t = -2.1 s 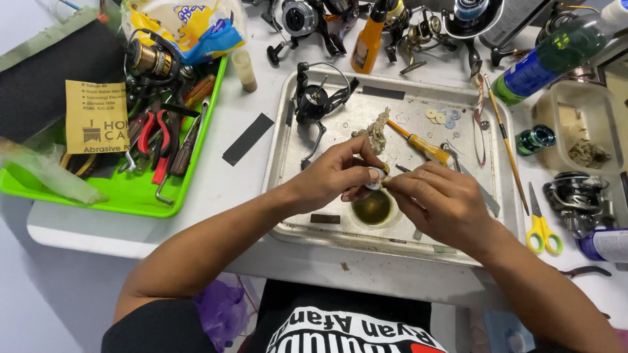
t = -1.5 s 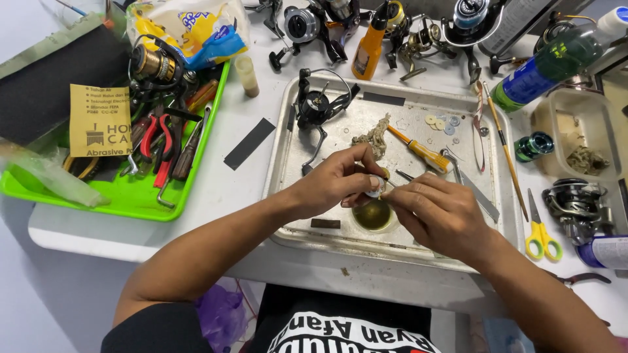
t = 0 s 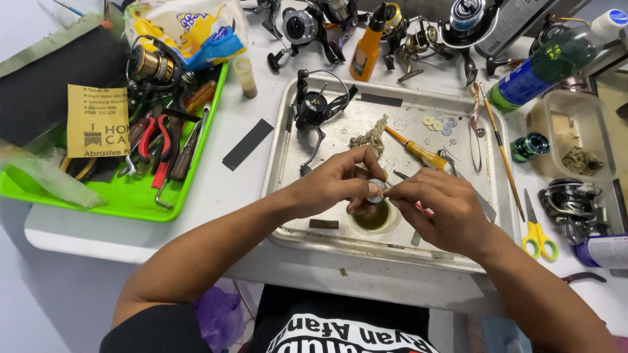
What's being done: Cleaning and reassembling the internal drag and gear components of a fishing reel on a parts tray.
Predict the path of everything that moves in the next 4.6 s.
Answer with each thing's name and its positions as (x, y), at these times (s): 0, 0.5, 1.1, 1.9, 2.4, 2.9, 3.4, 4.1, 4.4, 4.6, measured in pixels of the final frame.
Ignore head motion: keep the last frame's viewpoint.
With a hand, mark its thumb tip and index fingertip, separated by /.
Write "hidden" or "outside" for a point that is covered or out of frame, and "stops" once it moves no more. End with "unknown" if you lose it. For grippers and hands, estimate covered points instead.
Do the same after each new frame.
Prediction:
grey gear disc with red hub: (375, 190) (379, 180) (377, 179) (379, 178) (380, 178) (380, 177) (379, 177) (378, 187) stops
small tan sandpaper strip: hidden hidden hidden (388, 188) (392, 185) (397, 181) (401, 177) hidden hidden hidden
left hand: (377, 187)/(384, 177) (379, 179)/(384, 166) stops
right hand: (394, 194)/(387, 196) (394, 183)/(387, 187) (396, 181)/(387, 185) (390, 190)/(386, 194) (390, 192)/(385, 197) (394, 185)/(389, 187) (406, 179)/(400, 179) (389, 191)/(386, 198) (391, 190)/(387, 196) (391, 187)/(389, 192)

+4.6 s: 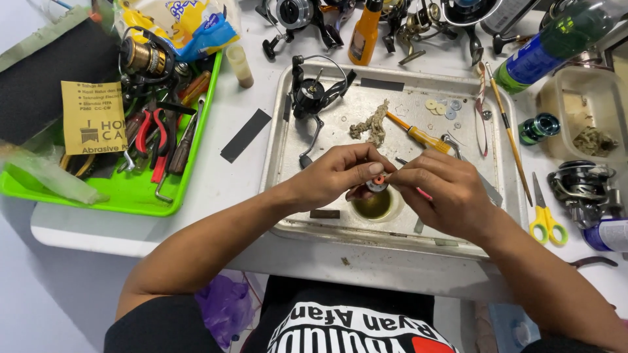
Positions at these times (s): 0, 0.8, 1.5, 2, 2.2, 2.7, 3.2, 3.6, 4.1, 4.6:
grey gear disc with red hub: (377, 181) (377, 183) (376, 168) (381, 169) (385, 171) (384, 169) (385, 176) stops
small tan sandpaper strip: hidden hidden (448, 115) (401, 160) (397, 163) (396, 161) hidden hidden hidden hidden
left hand: (380, 167)/(392, 171) (379, 170)/(391, 177) (376, 157)/(393, 161) (383, 178)/(384, 156) (387, 181)/(390, 159) (387, 180)/(388, 159) (389, 188)/(389, 164) (390, 192)/(388, 175) stops
right hand: (392, 177)/(390, 182) (393, 180)/(388, 185) (459, 118)/(453, 114) (406, 169)/(407, 157) (395, 168)/(401, 160) (399, 165)/(403, 160) (397, 173)/(401, 167) stops

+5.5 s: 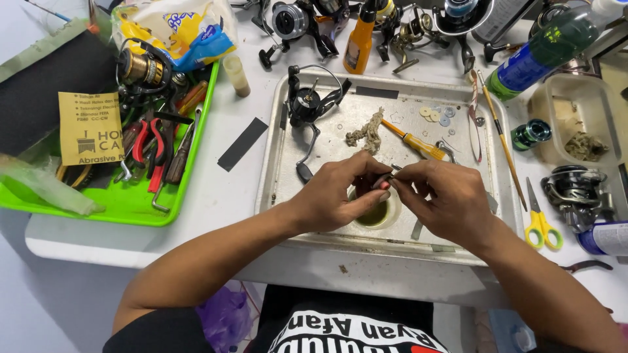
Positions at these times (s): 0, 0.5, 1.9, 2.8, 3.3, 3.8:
grey gear disc with red hub: (383, 182) (381, 182) (381, 190) (386, 181) (391, 189) (391, 193)
right hand: (394, 180)/(396, 176) (407, 174)/(400, 160) (389, 184)/(389, 191) (400, 176)/(401, 169) (399, 182)/(401, 169) (394, 187)/(399, 187)

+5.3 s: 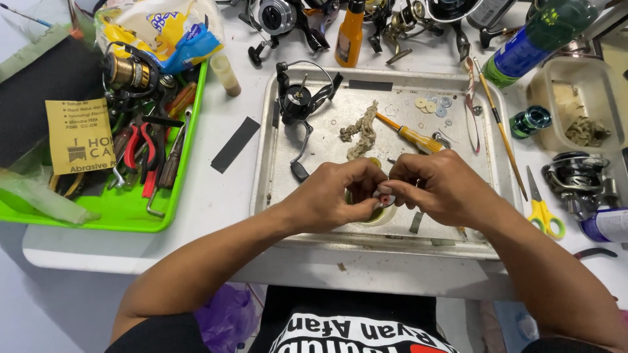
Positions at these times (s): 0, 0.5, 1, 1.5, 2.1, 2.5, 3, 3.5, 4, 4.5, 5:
grey gear disc with red hub: (384, 198) (379, 205) (379, 204) (378, 202) (371, 160) (375, 167) (374, 172) (376, 180) (376, 179) (378, 184) (376, 179)
left hand: (379, 206)/(384, 188) (369, 206)/(384, 159) (368, 203)/(384, 156) (370, 202)/(384, 154) (366, 170)/(373, 141) (373, 179)/(374, 148) (378, 180)/(381, 157) (382, 193)/(382, 171) (379, 191)/(375, 174) (380, 198)/(375, 183) (381, 192)/(376, 176)
right hand: (383, 184)/(393, 188) (375, 193)/(386, 198) (379, 194)/(390, 203) (384, 196)/(391, 205) (405, 164)/(400, 159) (384, 174)/(384, 169) (386, 170)/(393, 175) (383, 171)/(386, 183) (386, 172)/(387, 189) stops

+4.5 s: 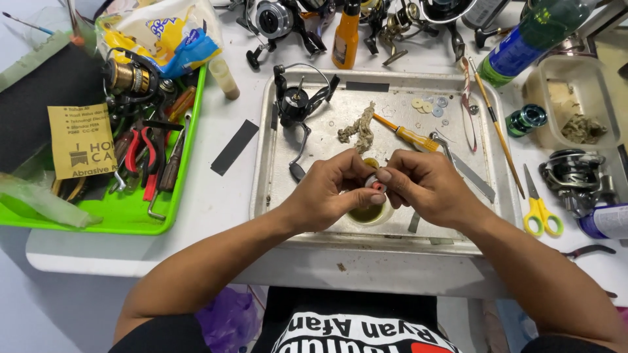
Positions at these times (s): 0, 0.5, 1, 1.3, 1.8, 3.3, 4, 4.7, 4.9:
grey gear disc with red hub: (376, 183) (373, 178) (375, 182) (375, 182) (377, 187) (369, 168) (376, 179) stops
left hand: (377, 197)/(372, 182) (379, 190)/(373, 175) (380, 195)/(372, 181) (378, 194)/(371, 181) (379, 200)/(373, 185) (372, 175)/(373, 162) (380, 191)/(379, 175) stops

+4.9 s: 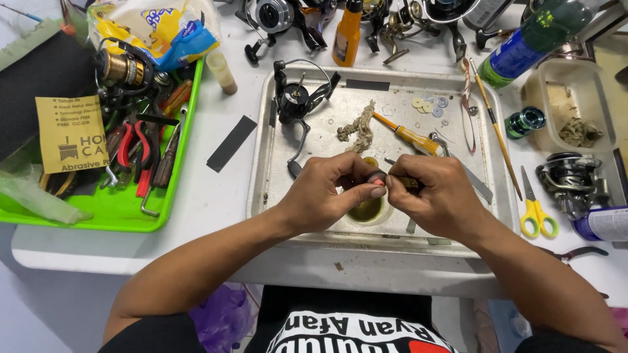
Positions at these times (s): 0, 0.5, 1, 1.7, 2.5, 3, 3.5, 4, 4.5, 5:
grey gear disc with red hub: (378, 180) (367, 163) (374, 171) (378, 173) (377, 175) (364, 158) (369, 181) (363, 188) (358, 195) (357, 192)
small tan sandpaper strip: (410, 183) (425, 169) (407, 172) (419, 171) (415, 161) (413, 157) (413, 182) stops
left hand: (382, 190)/(379, 178) (370, 171)/(370, 161) (375, 181)/(373, 170) (380, 184)/(379, 166) (380, 187)/(379, 168) (367, 166)/(367, 154) (366, 194)/(373, 180) (368, 200)/(371, 187) (361, 206)/(373, 177) (361, 202)/(363, 185)
right hand: (384, 178)/(391, 187) (406, 166)/(403, 180) (388, 171)/(396, 183) (393, 169)/(401, 185) (384, 164)/(391, 179) (419, 161)/(419, 166) (416, 172)/(421, 165) (401, 181)/(401, 167) (398, 185)/(402, 172) (391, 194)/(389, 178)

